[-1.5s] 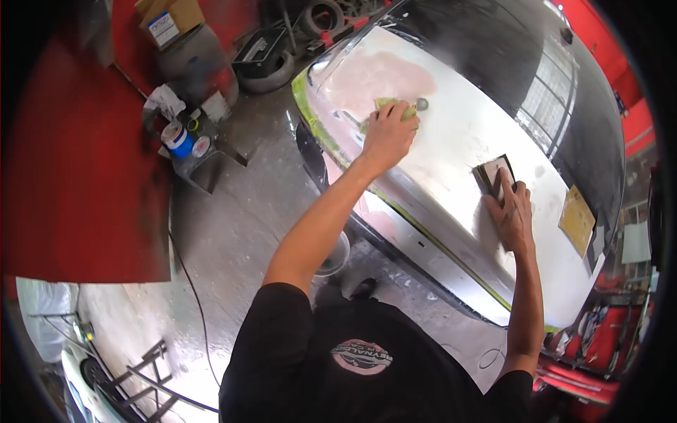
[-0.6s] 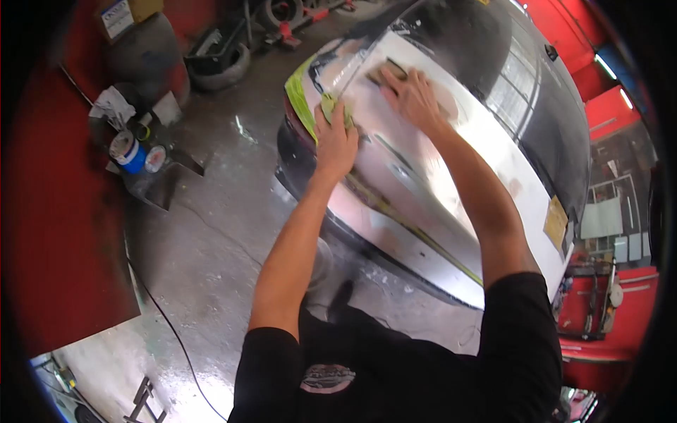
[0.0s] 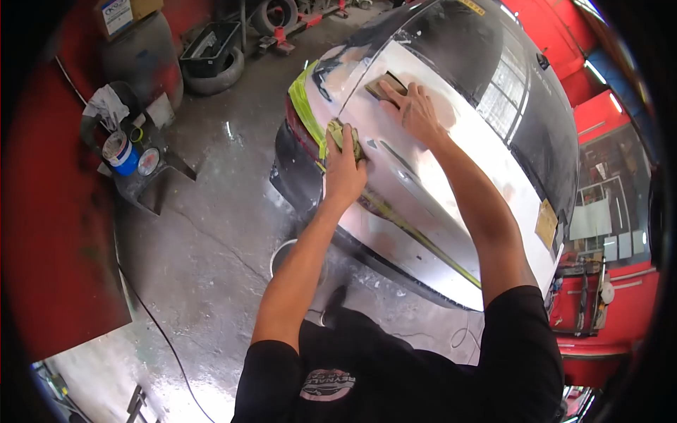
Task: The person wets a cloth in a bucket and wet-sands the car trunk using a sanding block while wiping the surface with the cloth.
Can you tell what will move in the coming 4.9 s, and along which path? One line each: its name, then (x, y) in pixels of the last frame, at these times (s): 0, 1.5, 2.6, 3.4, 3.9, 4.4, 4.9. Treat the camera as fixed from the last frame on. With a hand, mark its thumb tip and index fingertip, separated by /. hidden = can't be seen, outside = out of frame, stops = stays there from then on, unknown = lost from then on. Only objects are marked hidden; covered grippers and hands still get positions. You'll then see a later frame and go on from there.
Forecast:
yellow-green cloth: (341, 137) (337, 140) (338, 142) (418, 207) (348, 153) (351, 163) (350, 162)
rectangular sanding block: (390, 90) (376, 80) (395, 114) (385, 113) (379, 85) (370, 109) (378, 111)
left hand: (357, 158)/(345, 120) (348, 163)/(344, 134) (347, 161)/(343, 131) (425, 253)/(447, 216) (364, 168)/(356, 141) (363, 188)/(360, 156) (362, 179)/(355, 151)
right hand: (385, 105)/(383, 82) (371, 94)/(370, 73) (398, 133)/(391, 114) (388, 128)/(383, 108) (378, 102)/(376, 82) (373, 129)/(367, 108) (376, 121)/(370, 102)

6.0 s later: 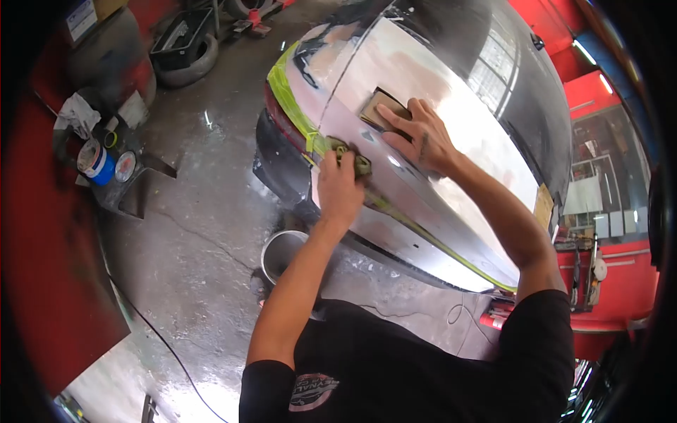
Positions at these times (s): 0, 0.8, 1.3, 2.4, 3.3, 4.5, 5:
rectangular sanding block: (385, 112) (410, 128) (408, 80) (421, 104) (414, 96) (406, 107) (403, 125)
right hand: (383, 130)/(376, 102) (415, 152)/(409, 125) (404, 94)/(400, 70) (420, 124)/(417, 101) (414, 118)/(412, 95) (406, 127)/(403, 103) (403, 142)/(397, 117)

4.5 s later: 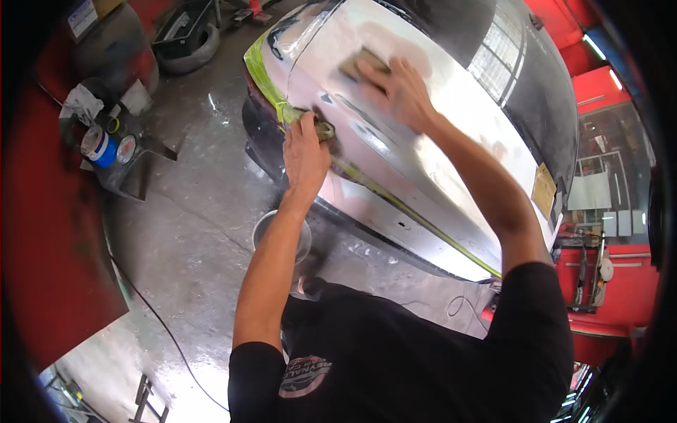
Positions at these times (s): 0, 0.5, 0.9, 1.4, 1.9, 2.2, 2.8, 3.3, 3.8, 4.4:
rectangular sanding block: (366, 68) (363, 85) (348, 71) (332, 31) (339, 60) (333, 34) (337, 60) (329, 26) (335, 37) (349, 53)
left hand: (320, 144)/(313, 115) (322, 140)/(310, 111) (318, 139)/(308, 109) (321, 144)/(307, 106) (321, 145)/(307, 104) (321, 147)/(307, 107) (320, 140)/(306, 101) stops
right hand: (367, 87)/(363, 64) (363, 102)/(357, 79) (351, 90)/(342, 69) (331, 49)/(327, 28) (342, 79)/(337, 56) (330, 55)/(328, 36) (341, 81)/(334, 58) (327, 39)/(327, 20) (333, 56)/(333, 37) (349, 70)/(345, 53)

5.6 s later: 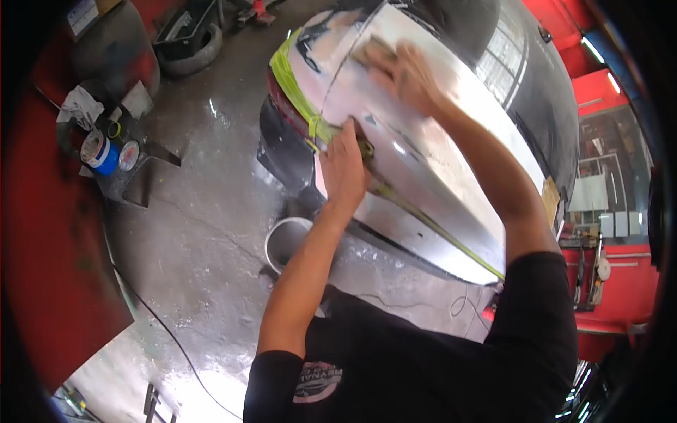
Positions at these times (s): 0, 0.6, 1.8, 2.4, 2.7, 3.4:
rectangular sanding block: (376, 56) (408, 98) (447, 134) (431, 80) (432, 94) (423, 112)
right hand: (374, 73)/(370, 51) (408, 123)/(405, 96) (446, 156)/(442, 132) (428, 94)/(426, 72) (429, 113)/(426, 90) (423, 128)/(418, 103)

